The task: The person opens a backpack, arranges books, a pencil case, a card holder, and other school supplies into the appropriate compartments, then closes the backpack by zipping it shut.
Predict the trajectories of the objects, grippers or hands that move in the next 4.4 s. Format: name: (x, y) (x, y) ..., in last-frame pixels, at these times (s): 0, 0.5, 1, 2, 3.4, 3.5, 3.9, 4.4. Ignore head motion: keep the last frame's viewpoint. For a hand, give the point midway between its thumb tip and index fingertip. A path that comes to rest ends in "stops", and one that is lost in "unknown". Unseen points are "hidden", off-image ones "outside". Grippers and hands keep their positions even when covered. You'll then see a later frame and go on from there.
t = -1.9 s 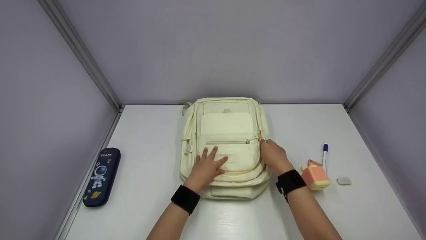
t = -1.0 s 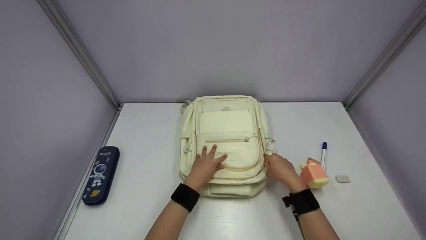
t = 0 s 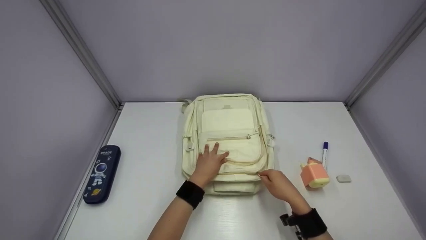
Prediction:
left hand: (229, 155) (229, 155) (228, 159) (240, 181) (227, 176) (223, 176) (210, 173) (198, 170)
right hand: (260, 173) (245, 177) (243, 183) (234, 184) (240, 173) stops

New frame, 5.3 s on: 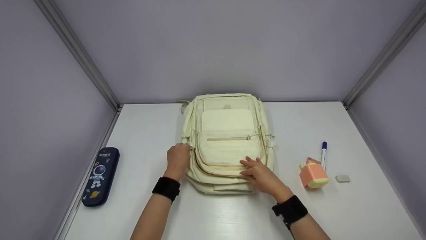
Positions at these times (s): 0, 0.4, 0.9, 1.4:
left hand: (189, 148) (188, 140) (188, 133) (191, 136)
right hand: (242, 175) (242, 175) (242, 175) (241, 165)

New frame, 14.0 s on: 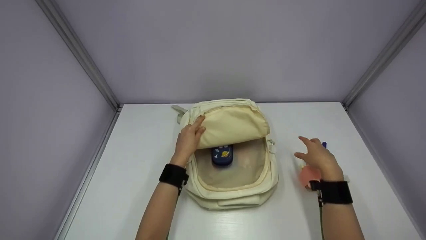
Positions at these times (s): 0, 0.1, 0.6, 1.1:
right hand: (296, 145) (300, 150) (310, 167) (308, 163)

